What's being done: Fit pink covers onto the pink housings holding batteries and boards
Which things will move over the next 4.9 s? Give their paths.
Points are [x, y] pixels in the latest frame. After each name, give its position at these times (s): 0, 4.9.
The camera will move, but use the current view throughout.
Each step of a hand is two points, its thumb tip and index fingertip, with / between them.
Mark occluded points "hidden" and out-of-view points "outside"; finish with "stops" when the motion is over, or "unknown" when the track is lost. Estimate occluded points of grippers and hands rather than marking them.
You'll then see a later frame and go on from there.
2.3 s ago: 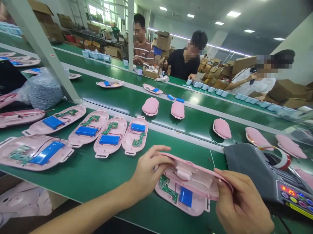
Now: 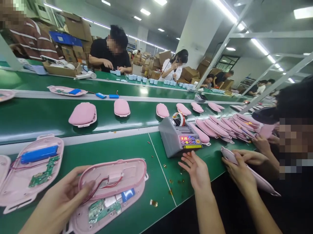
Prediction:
pink housing with battery and board: [6, 96] [98, 225]

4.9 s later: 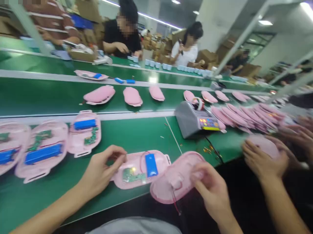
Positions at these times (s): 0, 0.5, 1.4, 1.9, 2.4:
pink oval cover: hidden [149, 143] [140, 147] [140, 146] [143, 148]
left hand: [127, 157]/[127, 156] [123, 157]/[130, 157] [130, 149]/[126, 143] [133, 146]/[125, 142] [130, 151]/[126, 144]

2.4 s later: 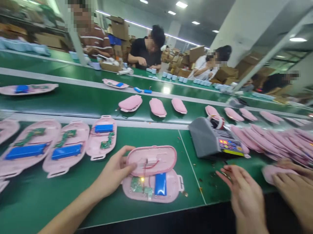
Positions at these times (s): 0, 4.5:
pink oval cover: [152, 160] [117, 97]
pink housing with battery and board: [102, 137] [121, 169]
left hand: [139, 162]/[135, 152] [102, 178]/[123, 162]

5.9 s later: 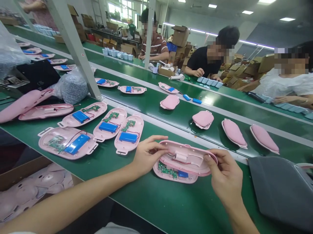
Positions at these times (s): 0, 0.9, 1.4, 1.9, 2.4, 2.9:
pink oval cover: [187, 157] [171, 150] [180, 151] [188, 152] [169, 147] [170, 145]
left hand: [167, 149]/[168, 152] [168, 148]/[167, 145] unknown
right hand: [206, 155]/[205, 155] [169, 144]/[168, 142] outside unknown

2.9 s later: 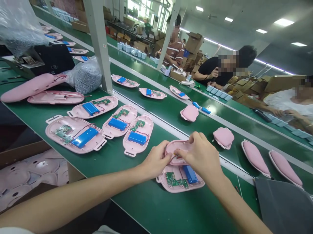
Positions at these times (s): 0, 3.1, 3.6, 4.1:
pink oval cover: [180, 153] [192, 118] stops
pink housing with battery and board: [153, 94] [183, 193] [184, 197] [191, 201]
left hand: [172, 155]/[176, 152] [179, 191]/[178, 175] [189, 188]/[186, 184] [195, 178]/[187, 173]

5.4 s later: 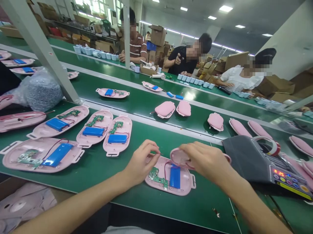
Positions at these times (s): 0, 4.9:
right hand: [191, 151]/[183, 152] [263, 202]/[253, 194]

